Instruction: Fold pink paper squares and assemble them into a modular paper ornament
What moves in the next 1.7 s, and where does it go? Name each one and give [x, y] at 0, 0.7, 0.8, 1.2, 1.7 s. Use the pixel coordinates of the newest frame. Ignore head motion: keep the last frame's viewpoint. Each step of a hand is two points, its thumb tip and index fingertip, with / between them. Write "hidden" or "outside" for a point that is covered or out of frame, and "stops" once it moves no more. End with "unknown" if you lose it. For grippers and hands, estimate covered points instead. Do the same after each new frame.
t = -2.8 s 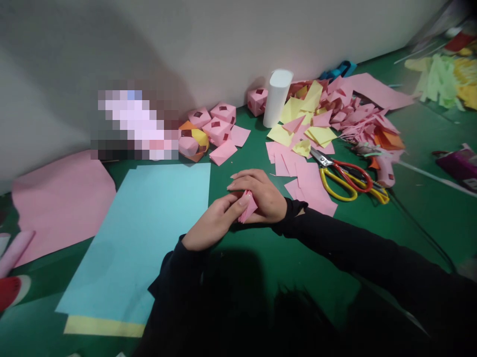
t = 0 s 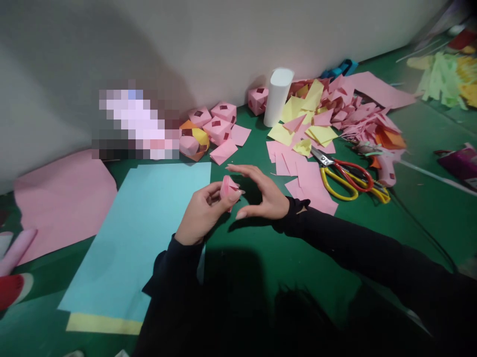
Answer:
bunch of folded pink paper units: [230, 190] [231, 197] [232, 197] [228, 194] [236, 200]
left hand: [243, 194]/[240, 189] [242, 209]/[236, 186] [245, 211]/[237, 187] [243, 204]/[232, 184] [249, 210]/[240, 186]
right hand: [235, 221]/[227, 172] [238, 212]/[228, 183] [238, 211]/[229, 183] [239, 185]/[238, 173] [237, 187]/[252, 198]

